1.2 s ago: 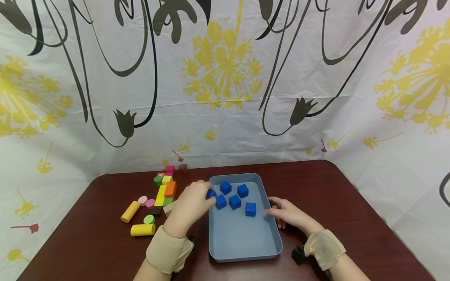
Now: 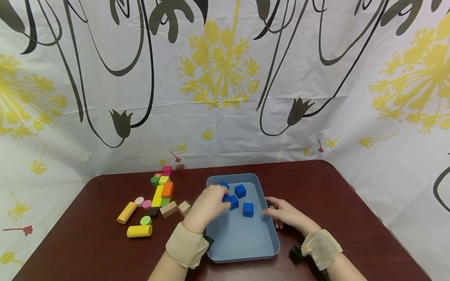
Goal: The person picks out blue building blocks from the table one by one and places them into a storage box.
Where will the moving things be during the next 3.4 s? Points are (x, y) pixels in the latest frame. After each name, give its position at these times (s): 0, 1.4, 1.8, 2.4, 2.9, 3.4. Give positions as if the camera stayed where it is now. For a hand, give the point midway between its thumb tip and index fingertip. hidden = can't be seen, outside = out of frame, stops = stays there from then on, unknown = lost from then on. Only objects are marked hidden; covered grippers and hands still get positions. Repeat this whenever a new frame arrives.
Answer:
blue cube block: (226, 199) (235, 206) (235, 210) (235, 212) (234, 212) (230, 215)
left hand: (234, 200) (237, 210) (239, 215) (240, 216) (240, 217) (235, 209)

